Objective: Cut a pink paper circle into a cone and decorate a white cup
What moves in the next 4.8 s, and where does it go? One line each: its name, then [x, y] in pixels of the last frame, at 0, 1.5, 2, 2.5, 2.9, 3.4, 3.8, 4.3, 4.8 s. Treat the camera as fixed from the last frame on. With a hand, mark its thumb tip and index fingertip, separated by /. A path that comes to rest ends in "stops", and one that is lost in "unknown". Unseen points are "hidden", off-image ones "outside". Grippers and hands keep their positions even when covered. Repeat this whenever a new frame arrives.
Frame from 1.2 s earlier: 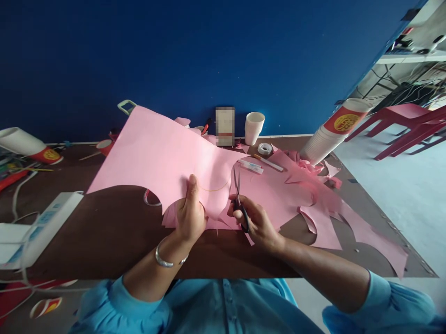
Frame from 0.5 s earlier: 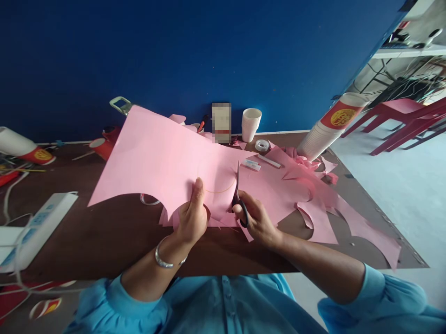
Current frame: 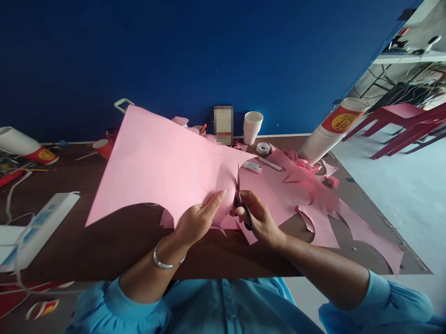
pink paper sheet with a drawn circle: [169, 167] [177, 168] hidden hidden hidden [183, 156] stops
left hand: [217, 200]/[224, 194] [227, 199]/[232, 201] unknown

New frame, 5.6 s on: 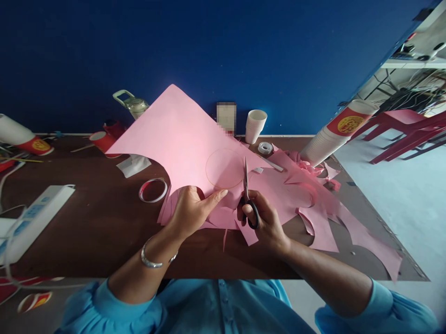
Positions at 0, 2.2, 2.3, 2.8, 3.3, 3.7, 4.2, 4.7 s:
pink paper sheet with a drawn circle: [186, 145] [191, 135] [189, 134] [196, 137] stops
left hand: [228, 190]/[201, 211] [216, 183]/[198, 178] [215, 184]/[196, 180] [212, 189]/[185, 187] [214, 193]/[186, 191] [214, 192]/[185, 190] [210, 191]/[184, 187] [205, 190]/[183, 186]

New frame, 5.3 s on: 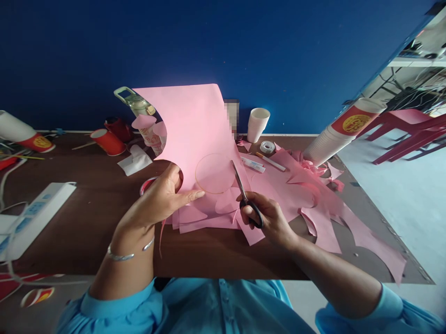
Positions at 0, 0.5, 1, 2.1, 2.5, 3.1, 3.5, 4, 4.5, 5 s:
pink paper sheet with a drawn circle: [197, 138] [197, 138] hidden [209, 143] [242, 148] [236, 147] [243, 142] [230, 151] [240, 156] [239, 154]
black-handled scissors: [244, 195] [243, 195] [243, 195] [249, 191] [255, 192] [257, 191] [258, 190] [260, 195] [266, 192] [265, 191]
left hand: [206, 189]/[182, 184] [203, 187]/[192, 172] unknown
right hand: [242, 205]/[238, 203] [241, 206]/[238, 204] [240, 208]/[238, 203] [246, 202]/[242, 198] [250, 200]/[246, 194] [248, 204]/[247, 198] [251, 203]/[247, 193] [261, 207]/[248, 197] [265, 201]/[253, 193] [265, 201]/[253, 194]

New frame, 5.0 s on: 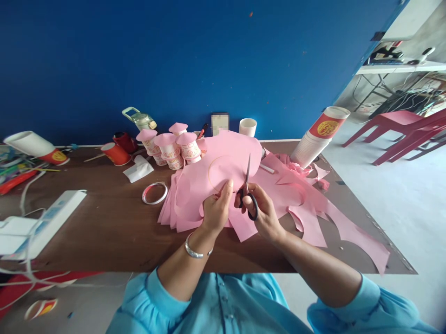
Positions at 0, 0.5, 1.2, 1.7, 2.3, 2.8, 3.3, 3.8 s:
left hand: [231, 181]/[227, 202] [231, 179]/[226, 206] [230, 179]/[228, 201] [229, 180]/[227, 194] [226, 181]/[222, 196] [222, 181]/[223, 194] [219, 181]/[216, 193] [214, 179]/[205, 196]
right hand: [243, 196]/[238, 193] [243, 195]/[237, 192] [243, 196]/[237, 194] [240, 197]/[235, 195] [240, 197]/[235, 198] stops

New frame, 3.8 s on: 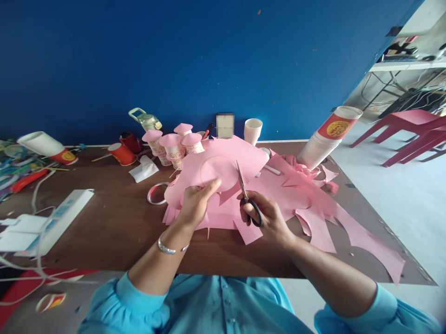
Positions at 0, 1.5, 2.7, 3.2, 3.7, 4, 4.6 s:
pink paper sheet with a drawn circle: [226, 161] hidden [230, 172] [237, 174] stops

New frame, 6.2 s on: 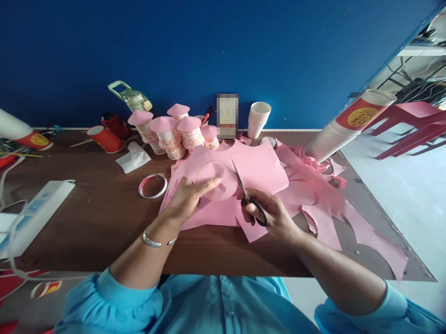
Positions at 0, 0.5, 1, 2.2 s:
left hand: [220, 179]/[221, 184] [220, 179]/[222, 183] [218, 178]/[212, 189] [215, 176]/[212, 178]

